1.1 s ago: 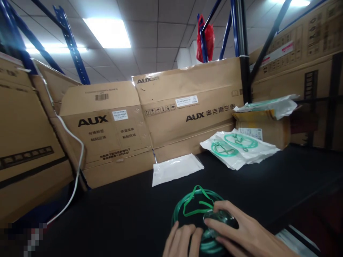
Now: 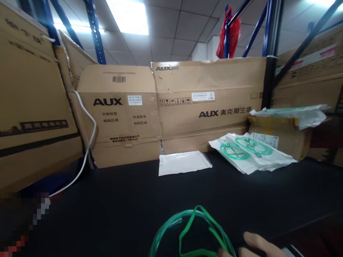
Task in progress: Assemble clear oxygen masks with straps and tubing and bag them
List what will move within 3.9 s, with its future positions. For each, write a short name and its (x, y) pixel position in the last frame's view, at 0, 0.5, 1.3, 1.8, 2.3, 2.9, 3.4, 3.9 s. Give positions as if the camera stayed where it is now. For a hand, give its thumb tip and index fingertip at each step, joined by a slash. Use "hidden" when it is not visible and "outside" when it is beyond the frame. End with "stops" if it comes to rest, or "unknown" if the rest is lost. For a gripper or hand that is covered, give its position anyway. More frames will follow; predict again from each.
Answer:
coiled green tubing: hidden (136, 198) (144, 169) stops
clear oxygen mask: hidden (227, 216) (211, 225) (209, 228) (217, 224) (219, 228) (214, 212) (212, 215)
green elastic strap: hidden (231, 189) (180, 224) (199, 221) (197, 215) (200, 223) (151, 224) (97, 226)

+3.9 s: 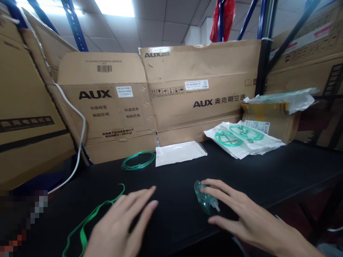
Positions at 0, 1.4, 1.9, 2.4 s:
clear oxygen mask: (206, 197) (194, 212) (192, 215) (190, 212)
metal nose clip: hidden (187, 218) (186, 212) (188, 208)
left hand: (159, 216)/(164, 195) (182, 226)/(187, 223) (179, 218)/(186, 214) (181, 225)/(192, 220)
right hand: (213, 216)/(200, 192) (198, 225)/(187, 205) (196, 218)/(184, 209) (197, 213)/(184, 207)

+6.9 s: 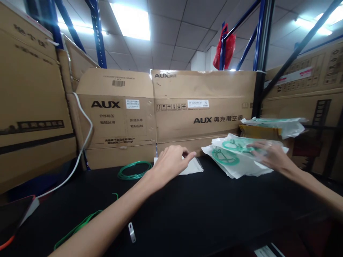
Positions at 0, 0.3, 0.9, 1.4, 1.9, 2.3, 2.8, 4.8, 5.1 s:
white and clear packaging bag: hidden (234, 172) (177, 162) (185, 163) (181, 165) stops
coiled green tubing: hidden (226, 170) (225, 195) (216, 199) (217, 199) (226, 200) (201, 224) (185, 204) (153, 140)
clear oxygen mask: hidden (250, 175) (232, 188) (225, 189) (224, 189) (226, 187) (219, 221) hidden (226, 205)
green elastic strap: hidden (222, 171) (225, 190) (209, 194) (208, 195) (219, 178) (195, 209) hidden (209, 191)
left hand: (194, 154)/(187, 161) (197, 159)/(193, 158) (160, 156)/(157, 154) (177, 163)/(174, 157) (175, 162)/(173, 158) (243, 214)/(218, 204) (190, 245)/(192, 232) (188, 212)/(191, 222) (146, 140)/(148, 144)

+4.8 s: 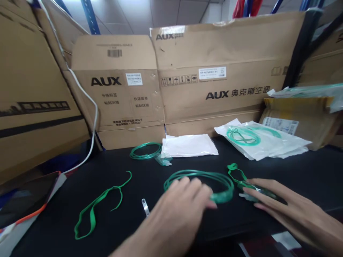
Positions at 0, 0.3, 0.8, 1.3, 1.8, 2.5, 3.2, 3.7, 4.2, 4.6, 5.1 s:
coiled green tubing: (199, 186) (158, 114) (144, 147) stops
clear oxygen mask: hidden (247, 187) (227, 195) (236, 201) (234, 204) (239, 197) (255, 175) (234, 190) (231, 192) (230, 192) (207, 198)
green elastic strap: hidden (226, 173) (211, 180) (218, 201) (214, 199) (207, 193) (205, 192) (186, 197) (181, 182) (111, 193) (114, 189)
left hand: (203, 194)/(206, 203) (149, 115)/(153, 121) (161, 155)/(165, 149) (207, 208)/(218, 193) (203, 214)/(216, 215) (187, 194)/(197, 191) (202, 193)/(207, 204) (172, 208)/(181, 181) (169, 170)/(176, 175) (106, 179)/(119, 175) (161, 199)/(169, 203)

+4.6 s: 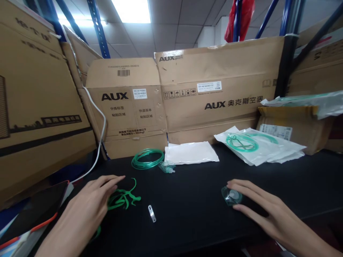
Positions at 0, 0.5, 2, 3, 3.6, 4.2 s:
clear oxygen mask: (232, 196) (210, 202) (204, 204) (206, 212) (208, 210) (204, 211)
metal nose clip: hidden hidden (196, 204) (203, 212) (205, 213) (207, 216)
left hand: (117, 186)/(128, 183) (167, 205)/(175, 209) (191, 209)/(193, 210) (196, 220)/(203, 211) (197, 222)/(205, 216) (199, 224)/(209, 226)
right hand: (237, 204)/(227, 187) (217, 212)/(206, 193) (210, 214)/(201, 202) (210, 223)/(197, 200) (208, 213)/(195, 200) (209, 217)/(194, 199)

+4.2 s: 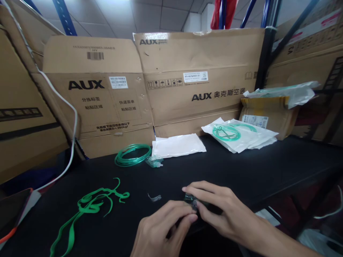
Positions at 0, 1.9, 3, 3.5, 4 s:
clear oxygen mask: (192, 201) (170, 160) stops
right hand: (196, 207)/(181, 191) (153, 192)/(151, 182) unknown

